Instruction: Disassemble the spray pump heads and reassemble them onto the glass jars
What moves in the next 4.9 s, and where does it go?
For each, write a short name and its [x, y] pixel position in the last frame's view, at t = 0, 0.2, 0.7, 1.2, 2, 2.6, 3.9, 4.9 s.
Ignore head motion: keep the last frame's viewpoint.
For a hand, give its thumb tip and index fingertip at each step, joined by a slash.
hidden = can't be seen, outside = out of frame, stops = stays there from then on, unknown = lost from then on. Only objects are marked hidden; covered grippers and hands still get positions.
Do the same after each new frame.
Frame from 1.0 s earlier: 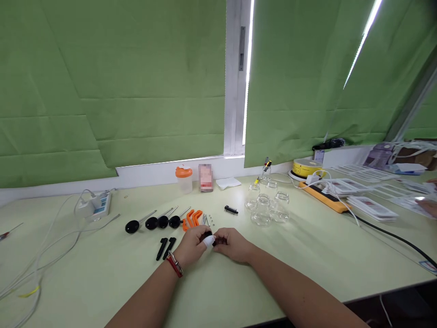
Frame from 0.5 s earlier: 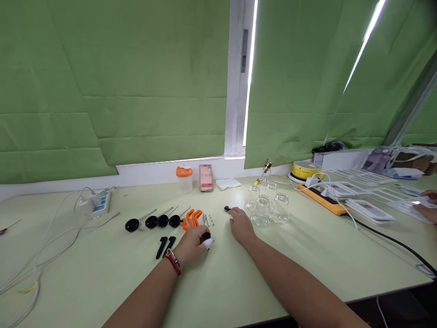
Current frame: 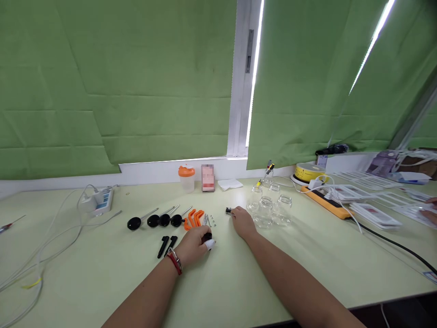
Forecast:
right hand: [235, 215]/[230, 216] [234, 216]/[231, 218] [227, 230]/[223, 226] [223, 233]/[218, 230] [224, 240]/[222, 235] [224, 241]/[223, 237] [227, 232]/[228, 228] [224, 238]/[221, 241]

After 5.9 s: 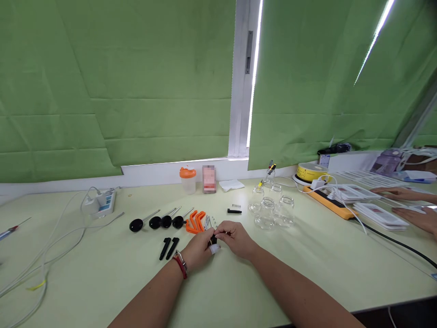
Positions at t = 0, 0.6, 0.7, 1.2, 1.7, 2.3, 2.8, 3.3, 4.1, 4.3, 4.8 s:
black L-shaped spray nozzle: [214, 240] [214, 239] [214, 239] [214, 239] [215, 239] [214, 241] [211, 237] [198, 252] hidden hidden hidden
black L-shaped spray nozzle: [234, 211] [234, 211] [234, 211] [234, 211] [234, 211] [234, 211] [234, 211] [234, 212] [234, 219] [233, 219] [217, 234]
left hand: [217, 247]/[217, 243] [218, 247]/[215, 245] [218, 247]/[215, 245] [218, 247]/[216, 245] [219, 247]/[217, 243] [219, 245]/[218, 244] [215, 241]/[216, 234] [200, 240]/[198, 243] [191, 243]/[195, 243] [188, 241]/[194, 243] [212, 237]/[217, 231]
right hand: [217, 234]/[214, 237] [220, 236]/[216, 237] [223, 235]/[219, 239] [224, 225]/[217, 223] [220, 230]/[215, 227] [219, 239]/[215, 240] [222, 231]/[218, 234] [242, 219]/[237, 211] [240, 224]/[235, 221] [238, 224]/[235, 222] [224, 238]/[222, 236]

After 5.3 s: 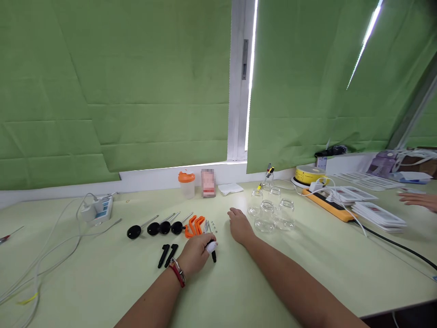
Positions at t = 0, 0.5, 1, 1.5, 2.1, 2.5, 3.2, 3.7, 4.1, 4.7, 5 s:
left hand: [214, 244]/[216, 247] [214, 244]/[216, 247] [214, 246]/[216, 250] [215, 247]/[217, 249] [220, 257]/[218, 253] [219, 257]/[218, 253] [219, 258]/[220, 254] [220, 260]/[220, 255] [219, 261]/[221, 256] [221, 260]/[220, 259] [223, 256]/[219, 254]
right hand: [234, 221]/[227, 214] [235, 216]/[230, 216] [231, 223]/[227, 224] [228, 225]/[225, 226] [227, 229]/[226, 226] [228, 227]/[225, 228] [229, 228]/[226, 229] [227, 225]/[226, 226] [226, 225]/[226, 225] [227, 229]/[227, 228] [231, 229]/[231, 227]

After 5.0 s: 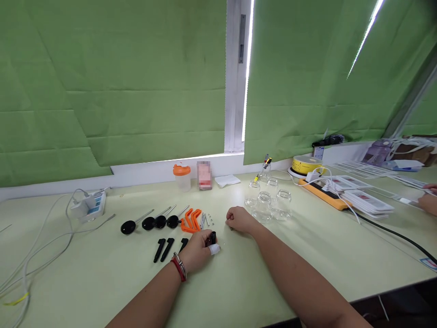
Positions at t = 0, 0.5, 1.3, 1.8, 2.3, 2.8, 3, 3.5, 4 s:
small metal spring: hidden [240, 220] [240, 220] [240, 220] [229, 223] [217, 227] [212, 228] hidden hidden
right hand: [228, 221]/[227, 219] [230, 255]/[225, 252] [212, 233]/[212, 236] [217, 228]/[215, 230] [246, 223]/[241, 224] [222, 220]/[219, 214] [214, 227]/[213, 220] [216, 238]/[211, 238] [215, 240]/[213, 233]

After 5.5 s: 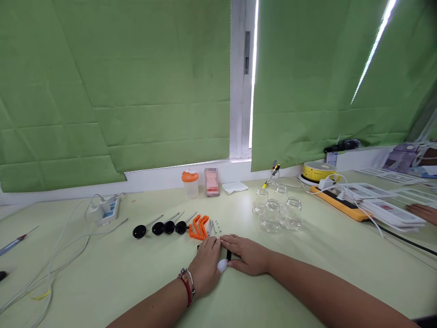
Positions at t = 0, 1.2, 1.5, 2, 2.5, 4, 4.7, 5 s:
black pump cap with tube: [181, 228] [181, 228] [183, 225] [177, 222] [172, 215] [195, 224] [200, 230] [201, 233]
orange trigger lever: [203, 222] [203, 222] [204, 221] [205, 220] [205, 218] [226, 212] [229, 216] [231, 215]
left hand: [225, 261]/[226, 245] [178, 227]/[184, 223] [179, 230]/[184, 226] [173, 224]/[177, 219] [170, 219]/[171, 211] [196, 230]/[198, 218] [204, 237]/[208, 226] [204, 239]/[211, 223]
right hand: [231, 266]/[218, 241] [204, 230]/[207, 232] [204, 228]/[207, 231] [203, 227]/[205, 226] [207, 226]/[206, 226] [232, 221]/[228, 211] [232, 215]/[224, 218] [234, 213]/[224, 212]

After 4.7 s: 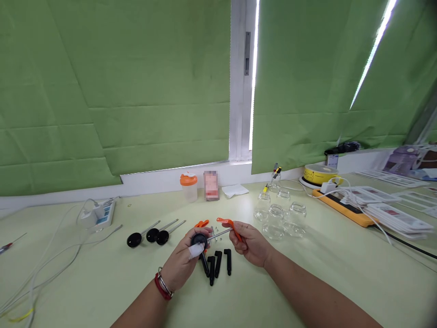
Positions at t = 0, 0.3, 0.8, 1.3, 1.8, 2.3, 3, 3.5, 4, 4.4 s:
black pump cap with tube: [199, 242] [200, 244] [201, 242] [196, 238] [199, 241] [204, 245] [206, 252] [208, 257] [190, 240] [185, 236]
orange trigger lever: [230, 224] [232, 223] [232, 223] [230, 224] [232, 224] [225, 229] [216, 242] [215, 249] [199, 229] [194, 228]
left hand: [203, 247]/[208, 234] [203, 249]/[211, 231] [204, 245]/[211, 234] [201, 238]/[205, 227] [204, 241]/[210, 232] [211, 246]/[212, 231] [216, 252]/[219, 244] [207, 243]/[214, 235] [189, 227]/[193, 225] [183, 225]/[187, 225]
right hand: [234, 223]/[225, 225] [235, 220]/[224, 218] [235, 219]/[224, 219] [233, 222]/[224, 219] [235, 220]/[225, 219] [229, 233]/[229, 228] [225, 246]/[223, 241] [222, 254]/[222, 249] [226, 229]/[222, 226] [214, 243]/[216, 248]

